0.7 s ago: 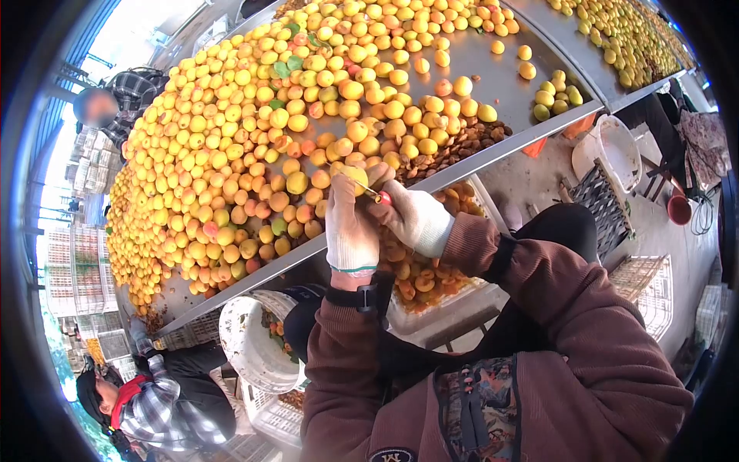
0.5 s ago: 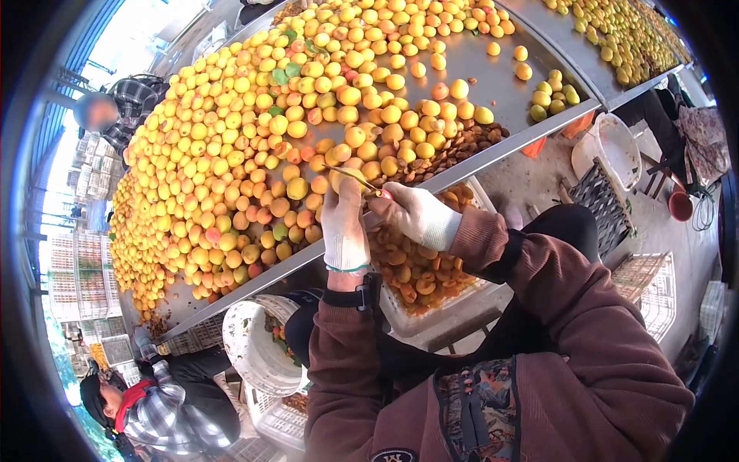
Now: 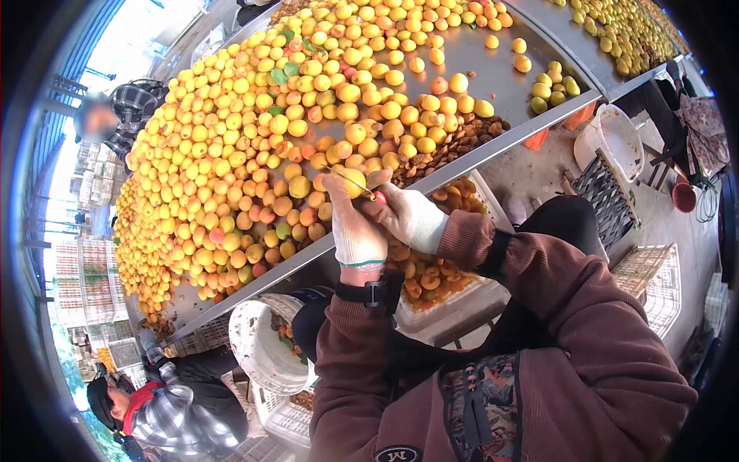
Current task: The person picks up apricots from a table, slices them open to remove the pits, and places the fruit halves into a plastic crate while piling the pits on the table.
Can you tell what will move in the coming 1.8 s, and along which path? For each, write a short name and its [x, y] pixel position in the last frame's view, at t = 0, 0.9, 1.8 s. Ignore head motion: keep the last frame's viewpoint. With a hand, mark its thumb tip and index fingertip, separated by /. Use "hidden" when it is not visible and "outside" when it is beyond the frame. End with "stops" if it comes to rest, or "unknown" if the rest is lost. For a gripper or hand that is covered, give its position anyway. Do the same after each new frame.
yellow apricot: [349, 184] [354, 188] [380, 202]
small red-handled knife: [371, 194] [375, 200] [374, 156]
left hand: [324, 180]/[359, 166] [320, 181]/[363, 167] [365, 175]/[369, 169]
right hand: [366, 207]/[373, 193] [373, 215]/[380, 194] [371, 171]/[383, 180]

